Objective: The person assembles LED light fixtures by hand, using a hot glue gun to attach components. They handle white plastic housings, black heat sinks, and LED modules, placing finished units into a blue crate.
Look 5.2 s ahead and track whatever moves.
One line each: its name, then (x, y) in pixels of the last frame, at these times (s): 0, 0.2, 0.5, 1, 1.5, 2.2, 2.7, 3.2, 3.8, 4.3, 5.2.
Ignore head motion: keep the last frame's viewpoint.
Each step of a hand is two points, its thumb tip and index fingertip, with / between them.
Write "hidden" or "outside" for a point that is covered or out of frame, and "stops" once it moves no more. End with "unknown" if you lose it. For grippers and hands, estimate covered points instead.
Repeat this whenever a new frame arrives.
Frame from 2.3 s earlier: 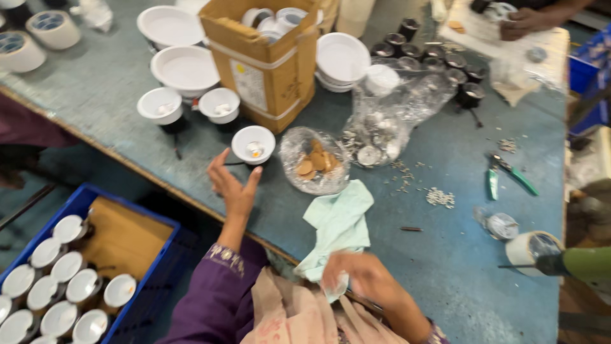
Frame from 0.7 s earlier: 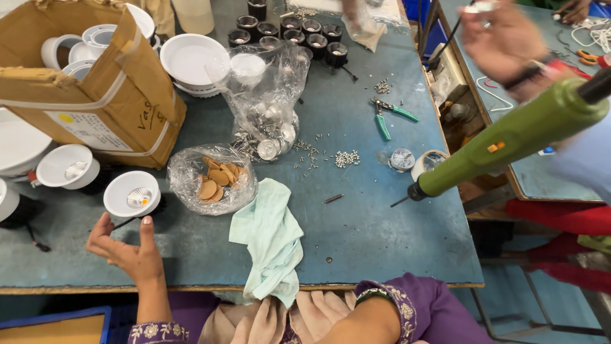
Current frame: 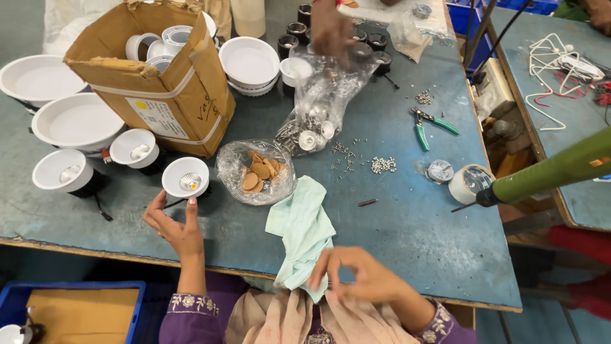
left hand: (195, 198)/(164, 192) (192, 198)/(162, 192) (188, 197)/(157, 193) (183, 198)/(155, 195) (181, 201)/(154, 198) (178, 205)/(154, 204) (178, 211)/(154, 208) (184, 208)/(156, 205) (212, 203)/(172, 195) (211, 204)/(169, 196) (205, 205)/(168, 197)
right hand: (330, 300)/(338, 292) (337, 260)/(339, 260) (336, 255)/(337, 258) (331, 255)/(331, 258) (328, 258)/(328, 261) (326, 263)/(329, 266) (324, 266)/(327, 268) (331, 267)/(333, 269) (343, 262)/(344, 265) (340, 263)/(342, 266) (330, 267)/(332, 264)

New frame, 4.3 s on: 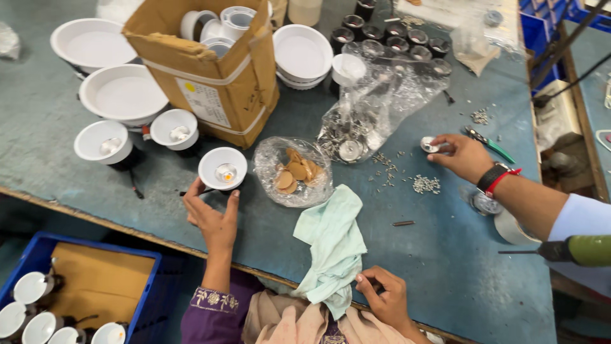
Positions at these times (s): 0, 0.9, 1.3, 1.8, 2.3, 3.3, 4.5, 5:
light green cloth: (332, 247) (332, 247) (325, 246) (329, 249) (362, 257) (383, 257) stops
right hand: (360, 276)/(360, 279) (350, 280)/(352, 277) (322, 259)/(321, 233) (338, 273)/(334, 243) (381, 258)/(378, 245) (370, 246)/(367, 244) (375, 241)/(367, 250) (377, 241)/(369, 251)

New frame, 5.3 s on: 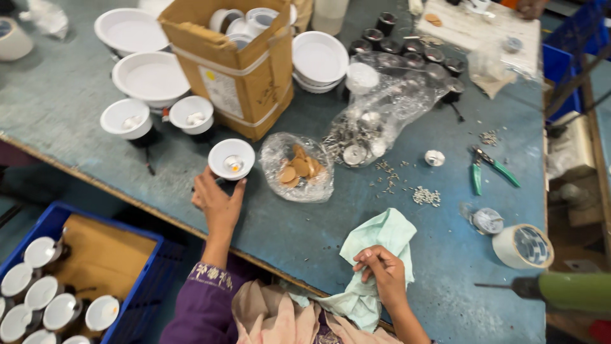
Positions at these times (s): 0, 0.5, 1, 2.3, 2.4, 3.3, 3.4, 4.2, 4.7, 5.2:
white and black LED fixture: (128, 120) (128, 120) (128, 120) (128, 120) (128, 120) (178, 145) (192, 149) (190, 155) stops
white and black LED fixture: (192, 116) (192, 116) (192, 116) (192, 116) (192, 116) (192, 116) (192, 116) (202, 120) (227, 136) (229, 135)
white and black LED fixture: (231, 160) (229, 164) (234, 163) (249, 191) stops
left hand: (245, 182)/(212, 164) (247, 185)/(206, 167) (248, 188)/(233, 166) (334, 247)/(333, 243) (249, 191)/(248, 187) (208, 155)/(169, 137) (218, 159)/(181, 140) (194, 115)/(189, 101) (220, 128)/(217, 119) (258, 173)/(259, 161)
right hand: (369, 251)/(362, 260) (364, 254)/(357, 261) (373, 248)/(365, 257) (383, 243)/(387, 239) (384, 242)/(387, 239) (379, 250)/(379, 247) (377, 250)/(376, 247) (360, 255)/(359, 253) (353, 257)/(353, 254) (358, 251)/(358, 251)

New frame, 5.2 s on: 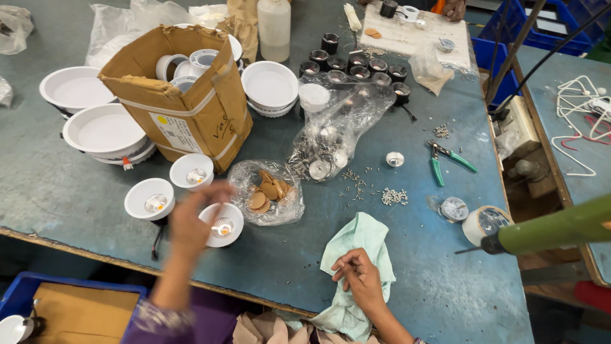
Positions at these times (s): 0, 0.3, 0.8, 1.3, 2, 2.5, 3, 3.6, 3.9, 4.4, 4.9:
left hand: (229, 204)/(228, 192) (331, 283)/(333, 274) (341, 301)/(337, 283) (322, 302)/(318, 284) (341, 302)/(334, 282) (343, 303)/(337, 283) stops
right hand: (344, 262)/(344, 261) (345, 262)/(344, 262) (331, 267)/(332, 266) (321, 269)/(322, 265) (330, 269)/(328, 268) (332, 270)/(330, 268) (334, 268)/(332, 268) (332, 270)/(332, 268) (335, 269)/(335, 267) (339, 265)/(335, 269) (330, 266)/(328, 269)

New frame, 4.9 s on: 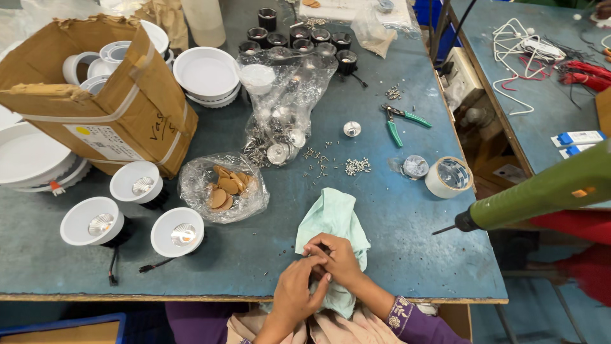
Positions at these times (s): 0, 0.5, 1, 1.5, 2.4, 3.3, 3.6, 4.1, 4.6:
left hand: (328, 276)/(322, 260) (324, 288)/(320, 271) (309, 292)/(306, 273) (322, 291)/(320, 275) (331, 289)/(329, 272) (324, 291)/(323, 274) (326, 280)/(319, 265) (323, 287)/(324, 271) (329, 286)/(331, 269)
right hand: (309, 247)/(308, 251) (299, 253)/(302, 252) (294, 255)/(293, 254) (303, 252)/(302, 252) (312, 251)/(308, 250) (310, 251)/(306, 249) (300, 248)/(295, 246) (315, 242)/(310, 245) (318, 244)/(313, 242)

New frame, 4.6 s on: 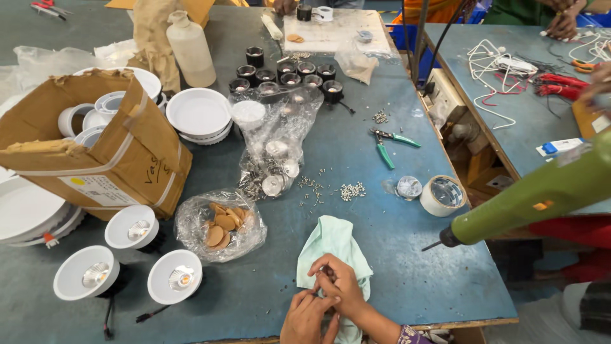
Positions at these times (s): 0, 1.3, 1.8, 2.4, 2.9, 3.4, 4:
left hand: (335, 317)/(335, 298) (331, 318)/(331, 301) (319, 321)/(320, 305) (325, 323)/(325, 303) (330, 323)/(327, 303) (335, 325)/(328, 301) (322, 324)/(318, 305)
right hand: (320, 272)/(315, 271) (313, 274)/(309, 273) (317, 273)/(311, 277) (313, 270)/(312, 276) (307, 279)/(315, 278) (316, 278)/(312, 277) (314, 269)/(319, 246)

